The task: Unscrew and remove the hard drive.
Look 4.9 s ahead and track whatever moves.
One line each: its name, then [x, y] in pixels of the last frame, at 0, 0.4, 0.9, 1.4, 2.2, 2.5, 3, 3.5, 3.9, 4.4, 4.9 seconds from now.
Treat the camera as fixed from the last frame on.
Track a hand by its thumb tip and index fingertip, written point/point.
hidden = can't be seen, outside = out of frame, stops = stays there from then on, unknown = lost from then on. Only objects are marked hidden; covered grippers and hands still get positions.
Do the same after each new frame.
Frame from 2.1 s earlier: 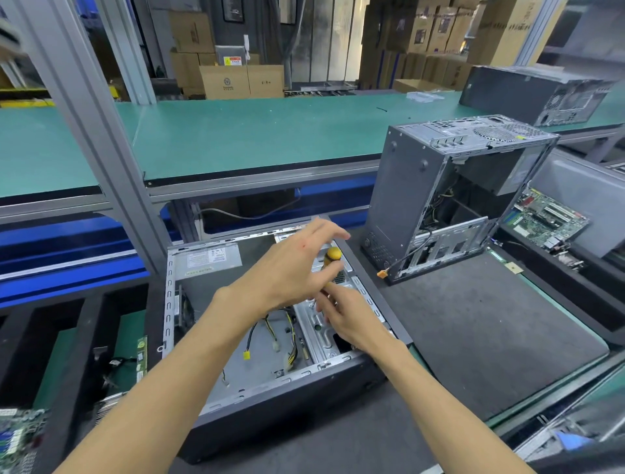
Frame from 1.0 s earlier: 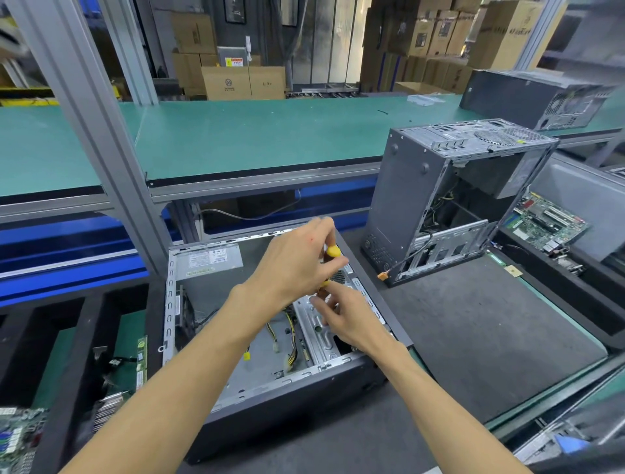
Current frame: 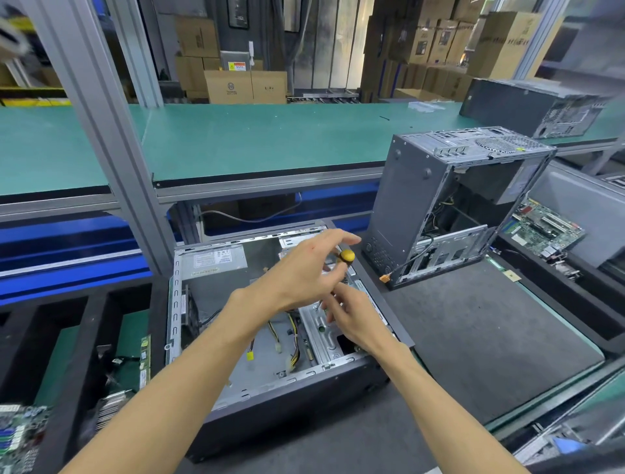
yellow and black screwdriver: [338, 275] [340, 275] [335, 277] [334, 278] [336, 276] [345, 274] [386, 264] [368, 267] [361, 271] [354, 271] [352, 269]
left hand: [346, 264]/[358, 247] [352, 267]/[362, 248] [339, 266]/[357, 248] [346, 264]/[342, 255] [350, 261]/[342, 250] [302, 265]/[313, 267] [319, 303]/[319, 304] [318, 284]/[322, 286] [321, 283]/[325, 285] [320, 275]/[324, 271] [364, 247]/[375, 238]
right hand: [322, 290]/[316, 302] [322, 294]/[322, 304] [323, 296]/[323, 304] [317, 294]/[317, 301] [322, 293]/[318, 299] [327, 286]/[320, 294] [361, 275]/[348, 278] [352, 283]/[345, 287] [347, 286]/[339, 291] [342, 287]/[340, 292] [340, 285]/[337, 293]

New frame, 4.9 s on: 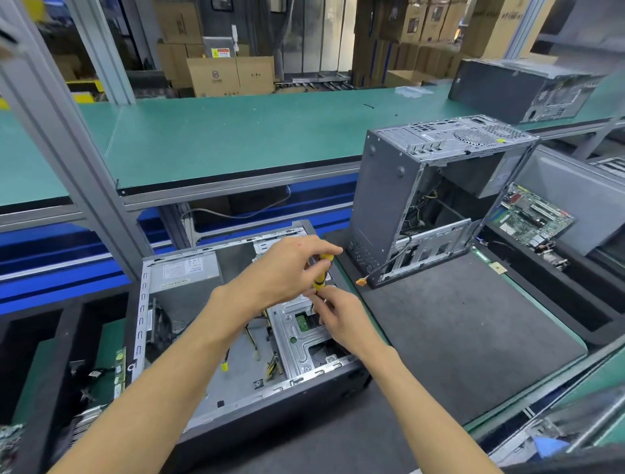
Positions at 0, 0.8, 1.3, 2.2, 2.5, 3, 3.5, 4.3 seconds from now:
left hand: [328, 258]/[342, 247] [325, 261]/[328, 252] [334, 253]/[305, 256] [332, 252]/[295, 268] [327, 258]/[310, 250] [341, 257]/[311, 246] [329, 276]/[302, 265] [313, 270]/[327, 261]
right hand: [310, 294]/[307, 302] [312, 293]/[306, 299] [312, 294]/[304, 293] [324, 290]/[312, 284] [312, 293]/[305, 294] [311, 294]/[307, 296] [317, 295]/[309, 292] [309, 295]/[306, 295]

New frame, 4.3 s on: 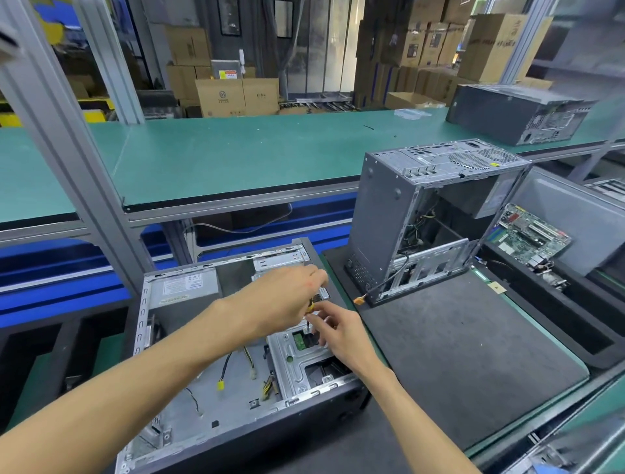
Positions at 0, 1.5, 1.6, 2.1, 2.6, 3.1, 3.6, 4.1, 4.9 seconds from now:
left hand: [310, 290]/[324, 280] [327, 284]/[302, 275] [329, 280]/[306, 270] [331, 279]/[315, 268] [332, 273]/[311, 264] [328, 271]/[304, 265] [331, 274]/[324, 269] [321, 273]/[332, 270] [332, 279]/[311, 267]

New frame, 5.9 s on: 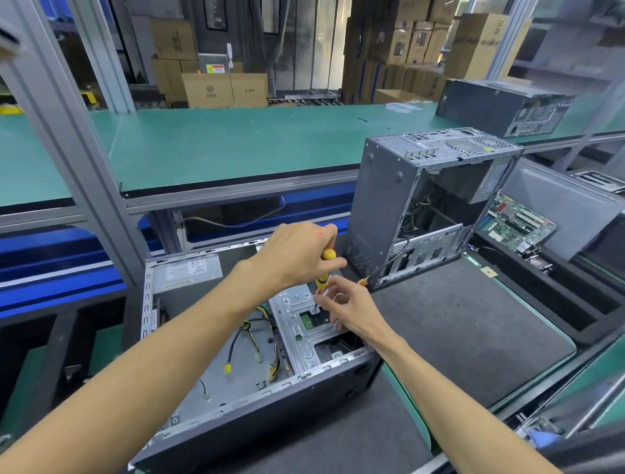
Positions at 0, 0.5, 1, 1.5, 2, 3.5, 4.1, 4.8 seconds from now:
yellow and black screwdriver: [322, 280] [321, 279] [323, 278] [322, 277] [328, 270] [341, 262] [342, 263] [351, 260]
left hand: [345, 256]/[324, 248] [343, 256]/[322, 249] [336, 255]/[336, 249] [337, 254]/[333, 248] [306, 254]/[305, 260] [286, 294]/[288, 296] [283, 292]/[292, 295] [280, 290]/[294, 290]
right hand: [314, 294]/[320, 295] [314, 294]/[319, 294] [318, 293]/[316, 293] [318, 292]/[315, 294] [321, 291]/[316, 293] [331, 287]/[326, 292] [331, 286]/[327, 291] [340, 281]/[333, 281]

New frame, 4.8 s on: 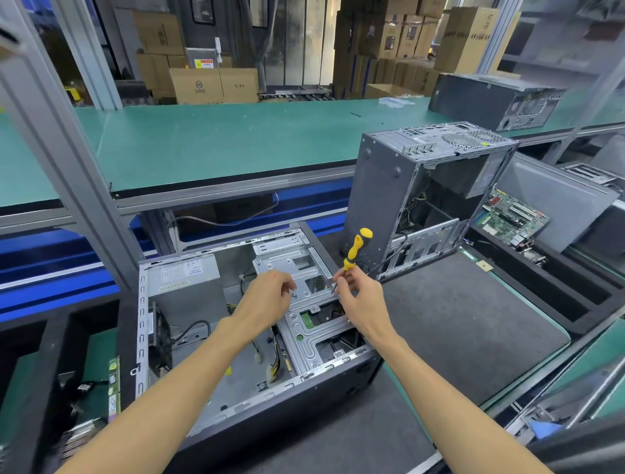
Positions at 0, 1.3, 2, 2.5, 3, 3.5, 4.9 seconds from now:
yellow and black screwdriver: [351, 258] [386, 291] [359, 297] [358, 308] [333, 321] [327, 329] [319, 337]
left hand: [280, 290]/[294, 289] [308, 330]/[296, 303] [320, 348]/[294, 308] [298, 340]/[296, 310] [298, 341]/[296, 313] [333, 302]/[342, 288] [332, 317]/[318, 311]
right hand: [340, 279]/[333, 280] [367, 302]/[355, 308] [341, 313]/[333, 322] [341, 326]/[336, 340] [320, 341]/[315, 353] [318, 347]/[320, 359] [314, 352]/[317, 351]

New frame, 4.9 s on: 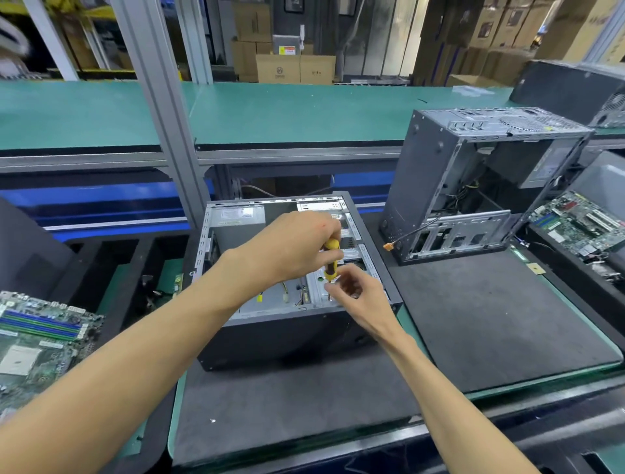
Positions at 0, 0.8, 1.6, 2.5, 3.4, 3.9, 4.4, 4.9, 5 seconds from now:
yellow and black screwdriver: [331, 269] [338, 270] [344, 264] stops
left hand: [342, 248]/[333, 243] [359, 249]/[352, 240] [356, 243]/[352, 235] [350, 248]/[365, 236] [362, 245]/[357, 236] [360, 245]/[363, 233] [362, 243]/[353, 232] [362, 245]/[365, 233] [351, 245]/[367, 237]

